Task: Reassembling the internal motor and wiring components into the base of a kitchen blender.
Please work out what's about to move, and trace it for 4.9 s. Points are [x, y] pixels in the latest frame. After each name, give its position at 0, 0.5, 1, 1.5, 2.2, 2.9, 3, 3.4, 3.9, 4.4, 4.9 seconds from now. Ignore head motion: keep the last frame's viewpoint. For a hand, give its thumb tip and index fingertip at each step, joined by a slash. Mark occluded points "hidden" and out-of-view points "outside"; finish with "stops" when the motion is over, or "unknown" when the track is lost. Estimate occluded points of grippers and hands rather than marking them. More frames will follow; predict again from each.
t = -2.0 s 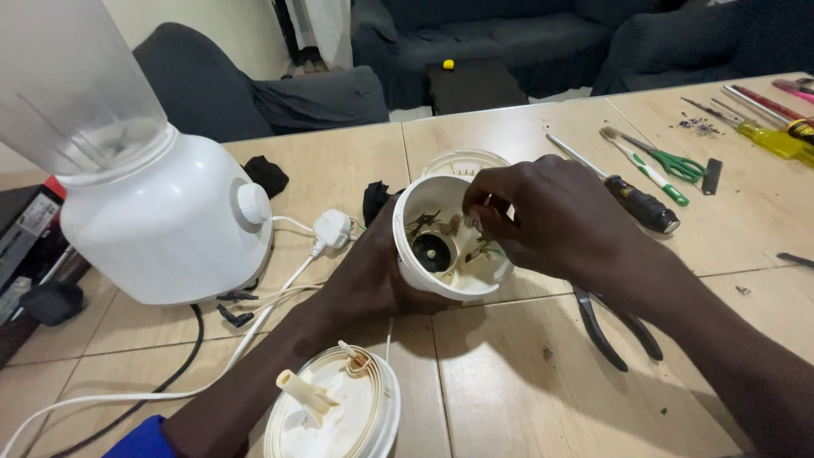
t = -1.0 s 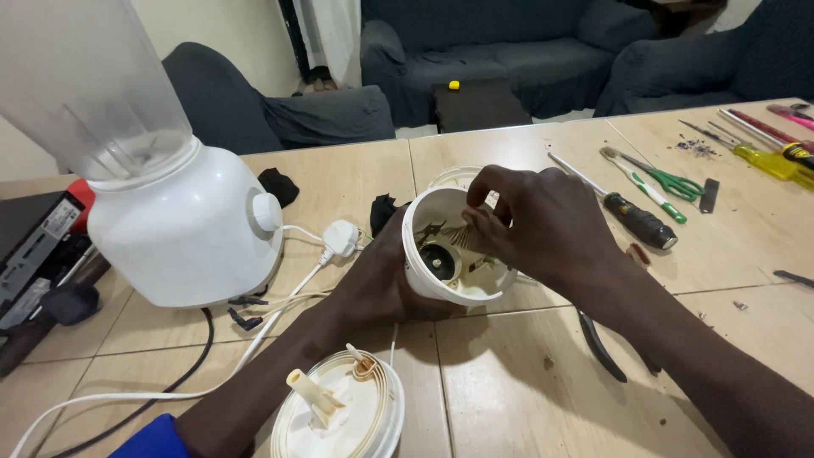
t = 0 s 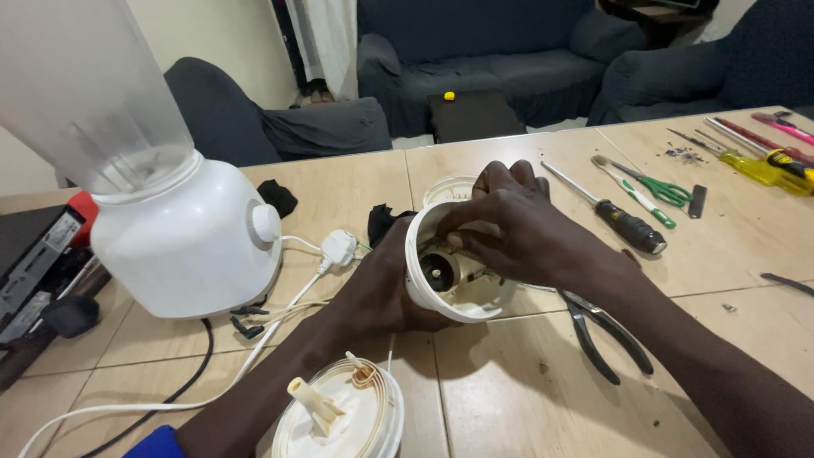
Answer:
white cylindrical motor housing: [460, 260] [462, 260] [457, 256] [449, 264] [446, 277] [444, 276] [443, 277] [443, 277] [446, 279] [452, 279] [458, 280]
left hand: [466, 310]/[469, 215] [468, 320]/[453, 230] [461, 314]/[454, 202] [428, 255]/[436, 203] [432, 267]/[444, 222] [433, 268]/[447, 230] [433, 266]/[445, 229] [429, 263]/[441, 236] [443, 278]/[452, 243] [455, 267]/[459, 231] [448, 219]/[481, 216]
right hand: [451, 244]/[428, 232] [445, 237]/[449, 243] [447, 238]/[448, 232] [453, 242]/[442, 238] [447, 250]/[451, 251] [442, 249]/[445, 250] [440, 249]/[446, 251] [441, 250]/[445, 249] [446, 262]/[451, 255] [480, 251]/[474, 236] [487, 269]/[475, 252]

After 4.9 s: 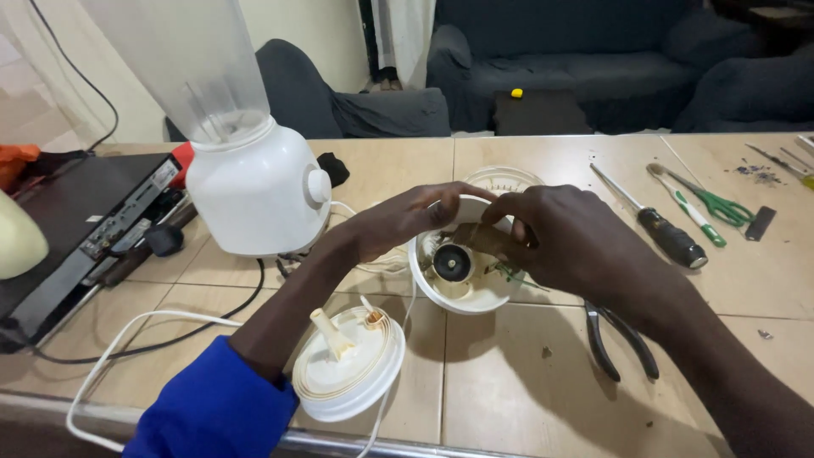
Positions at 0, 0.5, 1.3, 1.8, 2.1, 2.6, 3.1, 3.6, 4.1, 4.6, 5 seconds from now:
left hand: [462, 195]/[500, 201] [442, 175]/[480, 221] [451, 185]/[493, 223] [453, 251]/[483, 207] [452, 242]/[481, 210] [453, 232]/[482, 213] [453, 196]/[468, 226] [453, 194]/[462, 232] [451, 199]/[458, 230] [449, 216]/[474, 211] [448, 216]/[476, 208]
right hand: [501, 252]/[492, 236] [496, 228]/[497, 224] [506, 227]/[490, 206] [487, 245]/[462, 213] [485, 226]/[478, 215] [493, 236]/[479, 210] [508, 234]/[496, 227] [488, 233]/[482, 223] [494, 241]/[487, 234] [494, 242]/[481, 222] [491, 258]/[476, 232]

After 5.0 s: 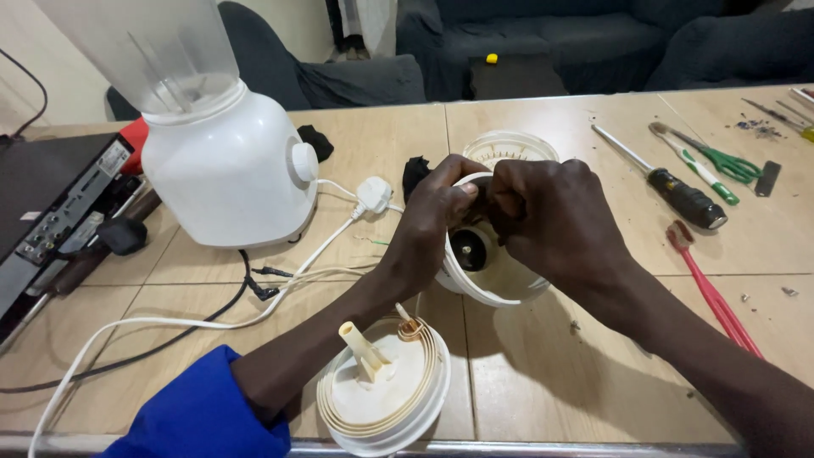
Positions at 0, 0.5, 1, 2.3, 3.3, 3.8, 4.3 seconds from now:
right hand: [512, 233]/[496, 205] [516, 206]/[515, 190] [506, 207]/[510, 199] [481, 218]/[511, 205] [535, 208]/[474, 187] [513, 250]/[485, 218] [489, 217]/[491, 199]

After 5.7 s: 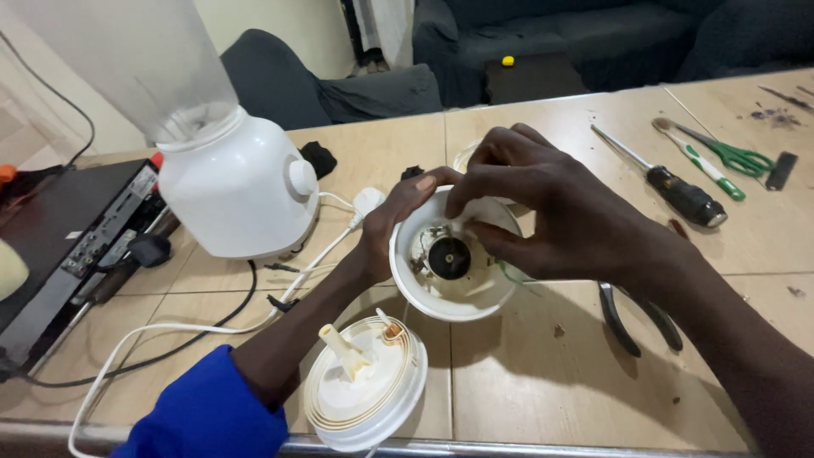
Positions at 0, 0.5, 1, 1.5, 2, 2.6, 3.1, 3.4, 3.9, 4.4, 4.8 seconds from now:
white cylindrical motor housing: [455, 254] [443, 262] [445, 268] [444, 262] [445, 268] [451, 268] [446, 261] [456, 267] [474, 267] [476, 267] [470, 265]
left hand: [425, 181]/[472, 199] [427, 228]/[424, 170] [449, 235]/[450, 205] [448, 226]/[446, 201] [444, 226]/[444, 206] [439, 223]/[440, 196] [421, 164]/[462, 202] [429, 187]/[482, 213] [440, 204]/[491, 204] [444, 207]/[492, 206] [436, 210]/[491, 204]
right hand: [469, 229]/[449, 219] [457, 206]/[456, 194] [423, 282]/[397, 269] [403, 264]/[398, 264] [421, 269]/[429, 265] [457, 230]/[428, 224] [493, 262]/[495, 235] [483, 242]/[504, 238] [487, 244]/[492, 237] [490, 248]/[489, 242] [499, 243]/[508, 256]

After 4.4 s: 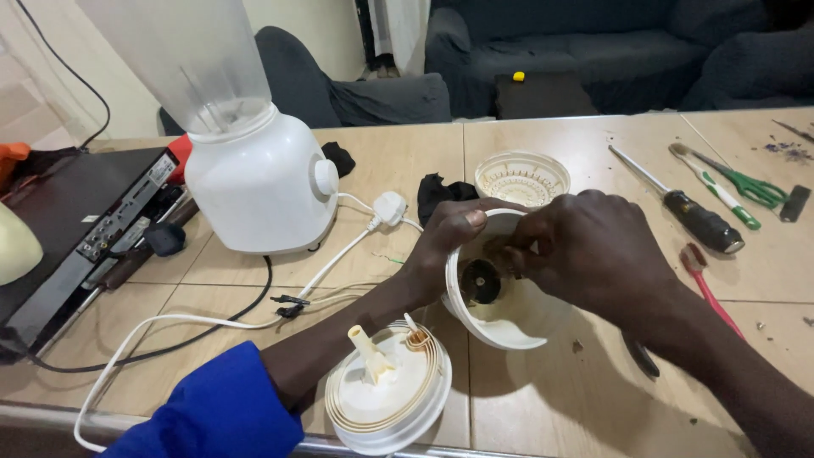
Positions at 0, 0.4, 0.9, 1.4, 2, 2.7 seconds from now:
white cylindrical motor housing: [506, 279] [506, 276] [497, 272] [494, 270] [496, 260] [520, 244]
left hand: [484, 217]/[528, 220] [478, 219]/[529, 217] [471, 209]/[514, 217] [470, 203]/[495, 228] [476, 203]/[524, 200] [529, 286]/[527, 192]
right hand: [518, 260]/[517, 254] [531, 256]/[540, 269] [481, 276]/[472, 257] [487, 264]/[476, 250] [504, 273]/[468, 231] [515, 244]/[513, 219]

